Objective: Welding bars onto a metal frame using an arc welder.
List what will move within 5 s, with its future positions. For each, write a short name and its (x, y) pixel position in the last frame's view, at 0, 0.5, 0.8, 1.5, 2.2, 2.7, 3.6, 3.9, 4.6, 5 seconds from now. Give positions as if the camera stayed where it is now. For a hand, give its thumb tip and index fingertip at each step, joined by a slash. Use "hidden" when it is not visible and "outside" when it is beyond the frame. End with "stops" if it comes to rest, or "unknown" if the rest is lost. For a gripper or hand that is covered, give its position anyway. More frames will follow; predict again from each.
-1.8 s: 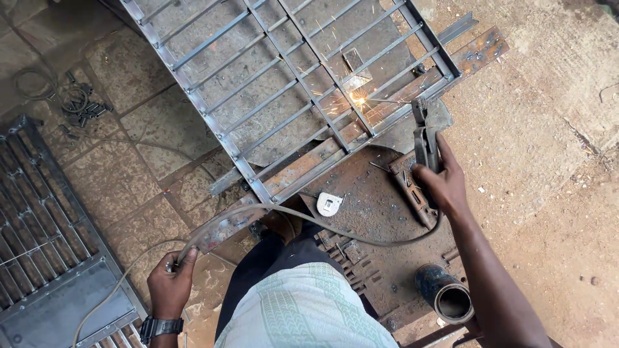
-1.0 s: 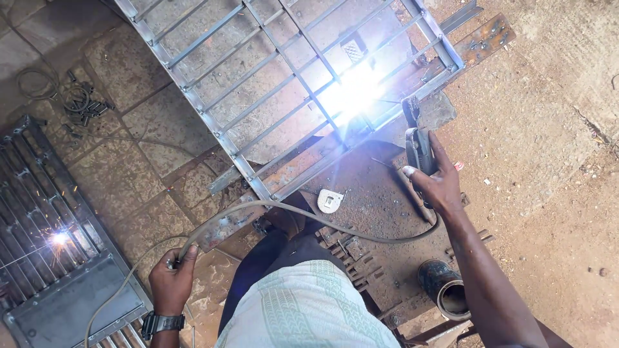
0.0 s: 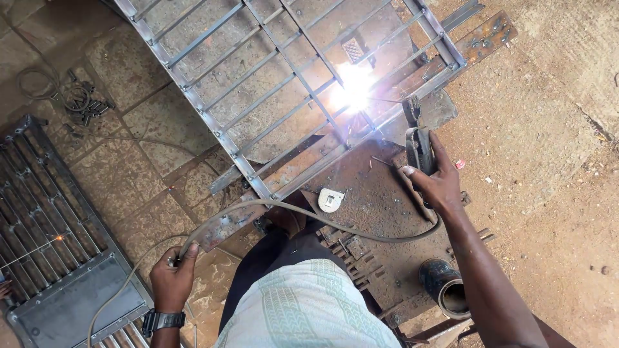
black welding electrode holder: (418, 147) (416, 147) (416, 147) (422, 147) (422, 147) (400, 157) stops
grey welding cable: (290, 207) (290, 207) (290, 207) (288, 205) (283, 202) (276, 195) stops
left hand: (194, 247)/(192, 254) (195, 247)/(193, 254) (195, 246)/(193, 252) (193, 243)/(192, 250) (190, 230)/(185, 234) (183, 207)/(186, 220) (184, 210)/(190, 226) (187, 212)/(193, 225) (195, 217)/(197, 233) (195, 217)/(190, 228)
right hand: (405, 171)/(432, 133) (404, 172)/(431, 132) (406, 171)/(431, 132) (413, 170)/(434, 134) (417, 169)/(432, 136) (390, 181)/(412, 141) (387, 181)/(406, 141) stops

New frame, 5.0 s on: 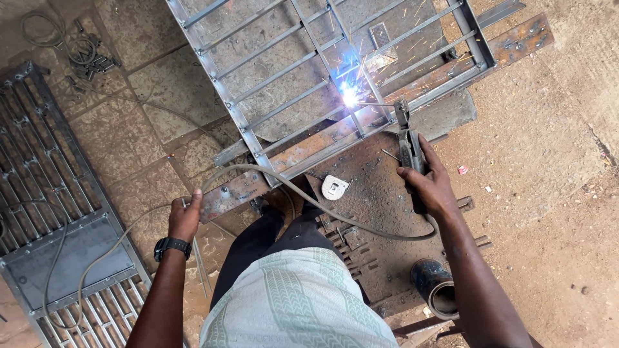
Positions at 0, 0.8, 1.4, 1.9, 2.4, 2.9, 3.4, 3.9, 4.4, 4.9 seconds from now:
black welding electrode holder: (409, 150) (410, 151) (418, 100) (398, 77) (400, 74) (398, 73) (398, 74) (398, 73) (397, 72) (387, 70)
left hand: (198, 191)/(192, 201) (202, 192)/(201, 201) (210, 195)/(205, 200) (212, 195)/(206, 200) (212, 196)/(206, 202) (213, 196)/(208, 202) (212, 196)/(206, 202) (212, 194)/(207, 201) (212, 191)/(206, 198) (211, 189)/(204, 196)
right hand: (399, 173)/(421, 136) (403, 173)/(421, 136) (412, 129)/(434, 90) (392, 97)/(414, 60) (400, 91)/(415, 60) (398, 91)/(411, 58) (400, 90)/(411, 60) (399, 89)/(409, 58) (396, 92)/(408, 57) (383, 98)/(405, 55)

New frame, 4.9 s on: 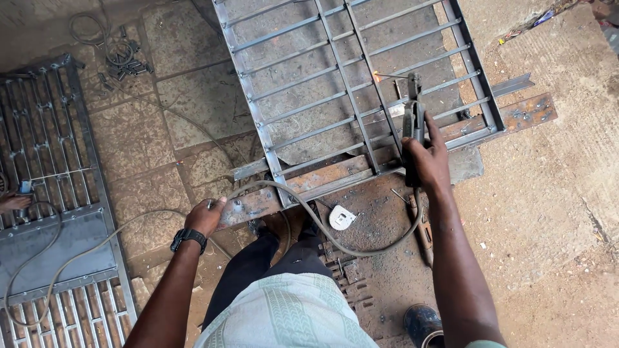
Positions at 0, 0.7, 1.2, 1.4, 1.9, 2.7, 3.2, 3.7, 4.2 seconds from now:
black welding electrode holder: (414, 122) (396, 128) (395, 128) (394, 128) (394, 128) (393, 128) stops
right hand: (407, 145)/(430, 113) (388, 147)/(409, 118) (390, 146)/(408, 117) (389, 146)/(407, 117) (390, 145)/(407, 117) (391, 146)/(405, 118) (389, 147)/(405, 118) (377, 152)/(399, 117) (378, 149)/(405, 117)

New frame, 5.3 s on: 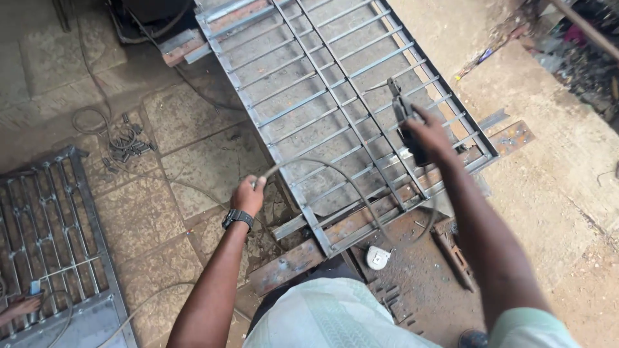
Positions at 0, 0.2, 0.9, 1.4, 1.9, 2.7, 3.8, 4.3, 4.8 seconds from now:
black welding electrode holder: (404, 118) (397, 121) (390, 125) (390, 124) (391, 122) (391, 125) (373, 130) (369, 131) (367, 132)
grey welding cable: (339, 170) (331, 176) stops
left hand: (261, 176)/(254, 179) (271, 181)/(265, 186) (274, 170)/(256, 176) (274, 171)/(257, 178) (273, 171)/(257, 178) (273, 173)/(255, 180) (274, 175)/(257, 169) stops
right hand: (403, 125)/(411, 104) (394, 128)/(404, 111) (388, 135)/(397, 117) (388, 135)/(398, 117) (390, 132)/(397, 116) (390, 135)/(398, 118) (370, 145)/(379, 121) (367, 147)/(377, 123) (366, 148)/(375, 123)

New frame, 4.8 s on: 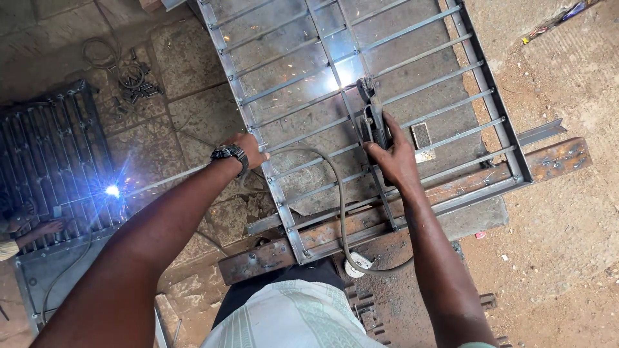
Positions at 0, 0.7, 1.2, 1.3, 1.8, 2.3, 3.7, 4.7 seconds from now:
black welding electrode holder: (374, 124) (373, 123) (372, 123) (372, 123) (373, 124) (376, 123) (377, 44) (383, 49)
long spare welding rod: (178, 176) (176, 177) (177, 180) (177, 179) (178, 179) (179, 180) (188, 186) (186, 183)
right hand: (368, 147)/(387, 112) (367, 145)/(385, 111) (367, 145)/(384, 112) (367, 145)/(385, 112) (368, 144)/(384, 112) (371, 142)/(386, 112) (371, 54)/(386, 31) (380, 54)/(390, 39)

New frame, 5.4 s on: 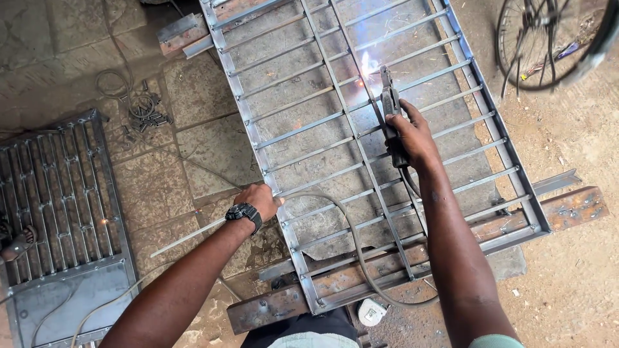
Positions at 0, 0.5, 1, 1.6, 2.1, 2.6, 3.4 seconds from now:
black welding electrode holder: (392, 110) (390, 112) (370, 115) stops
right hand: (389, 119)/(400, 101) (384, 123)/(399, 101) (364, 129)/(381, 102) (361, 130)/(377, 105) (362, 130)/(377, 105) (363, 130)/(376, 105) (360, 136)/(377, 106)

